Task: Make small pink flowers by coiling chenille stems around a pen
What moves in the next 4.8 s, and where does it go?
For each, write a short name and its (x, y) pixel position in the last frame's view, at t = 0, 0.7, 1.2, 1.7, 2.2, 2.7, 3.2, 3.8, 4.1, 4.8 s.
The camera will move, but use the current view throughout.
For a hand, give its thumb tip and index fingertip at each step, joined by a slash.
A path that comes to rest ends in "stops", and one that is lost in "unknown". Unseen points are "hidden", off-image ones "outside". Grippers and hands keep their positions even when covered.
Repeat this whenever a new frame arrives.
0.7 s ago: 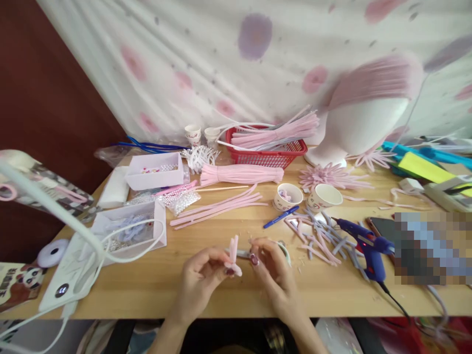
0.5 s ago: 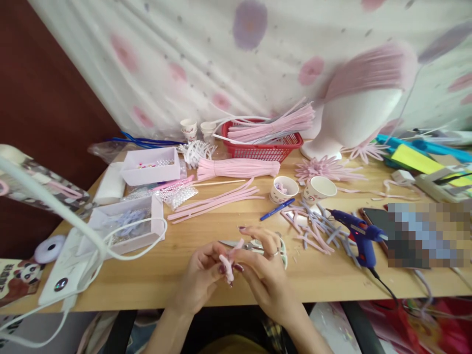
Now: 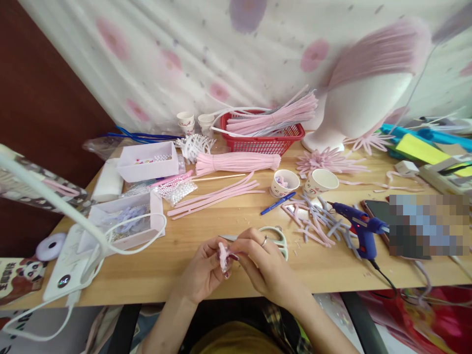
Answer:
small pink chenille flower: (223, 258) (240, 277) (238, 258) (208, 240) (206, 244) (235, 261) (234, 257) (232, 256) (222, 254) (243, 247)
white-handled scissors: (262, 239) (262, 239) (262, 239) (254, 240) (271, 264) (250, 282) (250, 276) (247, 272) (260, 243) (265, 239)
left hand: (224, 252)/(224, 252) (245, 276)/(245, 278) (240, 264)/(245, 255) (208, 239)/(207, 237) (202, 244)/(203, 247) (236, 259)/(228, 261) (239, 254)/(232, 256) (232, 251)/(226, 253) (219, 251)/(215, 253) (237, 244)/(232, 242)
right hand: (239, 255)/(228, 253) (245, 272)/(245, 278) (241, 262)/(242, 261) (272, 253)/(264, 236) (266, 279)/(265, 268) (244, 334)/(239, 262) (243, 293)/(250, 273) (237, 284)/(251, 273) (257, 253)/(262, 243) (253, 244)/(252, 256)

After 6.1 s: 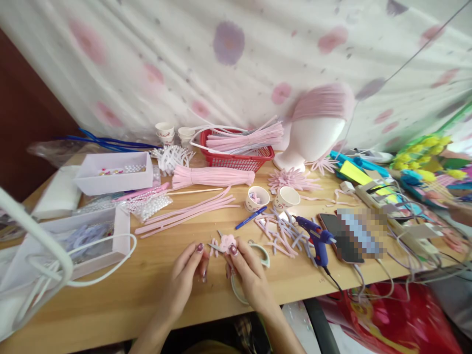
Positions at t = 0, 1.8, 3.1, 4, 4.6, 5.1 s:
left hand: (205, 245)/(208, 262) (198, 266)/(200, 248) (196, 214)/(199, 210) (192, 217)/(192, 222) (187, 215)/(183, 227) (193, 220)/(188, 230)
right hand: (231, 247)/(227, 261) (244, 276)/(241, 256) (244, 268)/(243, 264) (209, 218)/(205, 218) (227, 209)/(223, 209) (215, 217)/(221, 223)

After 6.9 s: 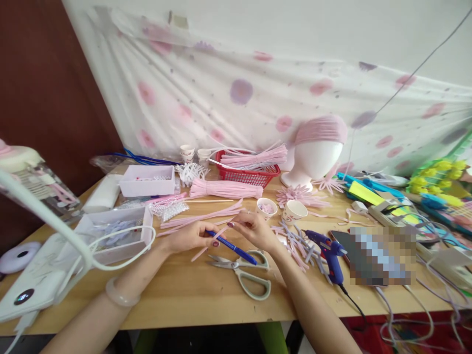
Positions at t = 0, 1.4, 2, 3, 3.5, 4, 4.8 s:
blue pen: (232, 247) (214, 228) (222, 229) (222, 226) (221, 221) (218, 217) (215, 217)
pink chenille stem: (215, 239) (219, 227) (223, 228) (222, 228) (215, 219) (217, 219) (212, 216)
left hand: (221, 245)/(224, 243) (215, 235)/(210, 231) (219, 231)/(221, 226) (225, 232)/(224, 233) (214, 221)/(211, 220) (217, 220)/(215, 217) (212, 214)/(209, 212)
right hand: (229, 224)/(229, 230) (224, 230)/(223, 236) (229, 219)/(229, 230) (229, 232)/(225, 239) (231, 229)/(227, 235) (217, 230)/(217, 242) (221, 231)/(221, 233)

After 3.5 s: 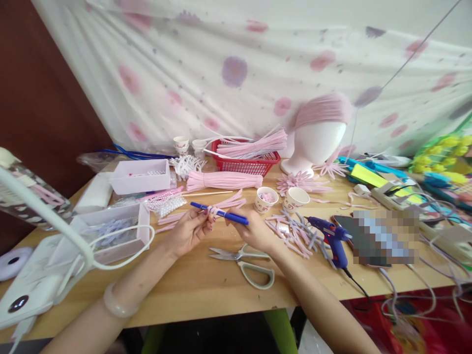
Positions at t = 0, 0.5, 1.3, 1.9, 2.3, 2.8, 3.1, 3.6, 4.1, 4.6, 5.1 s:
blue pen: (220, 213) (216, 210) (213, 210) (210, 210) (220, 219) (223, 212) (222, 212) (223, 217) (224, 219) (222, 220) (227, 223)
pink chenille stem: (214, 212) (217, 211) (211, 209) (215, 212) (216, 217) (222, 213) (220, 212) (223, 217) (222, 219) (219, 221) (220, 226)
left hand: (213, 214)/(210, 213) (217, 213)/(214, 210) (210, 207)/(208, 205) (217, 211)/(212, 210) (214, 213)/(210, 212) (220, 219)/(215, 217) (219, 218)/(214, 216) (221, 223)/(217, 216) (222, 225)/(223, 217) (223, 226)/(220, 216) (226, 233)/(230, 225)
right hand: (231, 221)/(228, 228) (217, 224)/(218, 236) (221, 224)/(221, 226) (223, 223)/(230, 236) (233, 216)/(230, 223) (224, 219)/(226, 227) (226, 212)/(223, 229) (231, 207)/(230, 230) (232, 205)/(230, 231) (224, 212)/(228, 232) (221, 220)/(225, 244)

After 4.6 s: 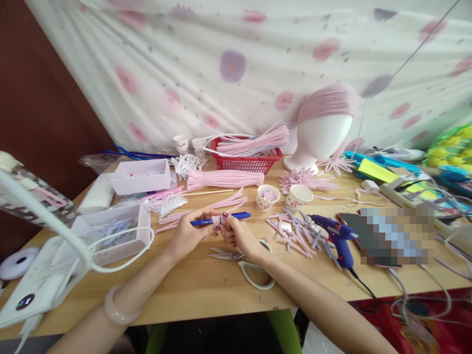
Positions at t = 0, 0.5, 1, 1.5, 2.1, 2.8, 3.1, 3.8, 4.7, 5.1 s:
blue pen: (221, 219) (226, 223) (227, 224) (238, 219) (224, 228) stops
pink chenille stem: (218, 220) (218, 226) (217, 229) (212, 239) (199, 225) (213, 219) (217, 217) (216, 214) (218, 218) (220, 223)
left hand: (222, 225)/(219, 215) (224, 233)/(229, 224) (223, 237)/(225, 223) (221, 238)/(220, 237) (207, 209)/(203, 222) (217, 216)/(221, 216) (216, 214)/(222, 214) (214, 218)/(219, 209) (214, 218)/(213, 214) (221, 224)/(221, 216)
right hand: (222, 212)/(227, 232) (219, 220)/(224, 244) (221, 213)/(226, 234) (232, 204)/(230, 228) (245, 220)/(234, 216) (217, 226)/(215, 235) (223, 222)/(224, 218) (229, 217)/(220, 214) (226, 222)/(218, 223) (223, 227)/(219, 233)

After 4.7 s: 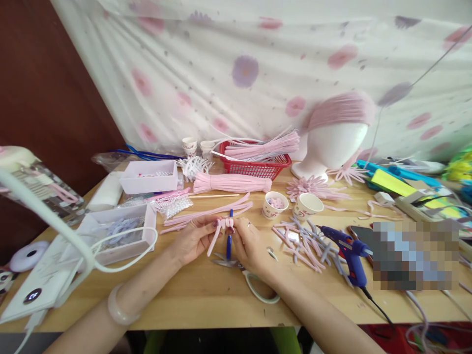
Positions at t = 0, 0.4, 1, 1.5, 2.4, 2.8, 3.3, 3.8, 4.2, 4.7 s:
left hand: (221, 225)/(220, 220) (227, 231)/(227, 223) (225, 231)/(223, 230) (222, 230)/(217, 231) (225, 232)/(223, 232) (225, 228)/(222, 230) (222, 227)/(223, 224) (217, 226)/(219, 223) (219, 229)/(222, 226) (220, 228)/(222, 225)
right hand: (233, 229)/(224, 230) (229, 234)/(225, 240) (225, 231)/(226, 244) (232, 219)/(232, 227) (226, 234)/(228, 239) (228, 229)/(230, 235) (229, 227)/(230, 233) (234, 227)/(223, 226) (231, 230)/(227, 235) (232, 232)/(220, 230)

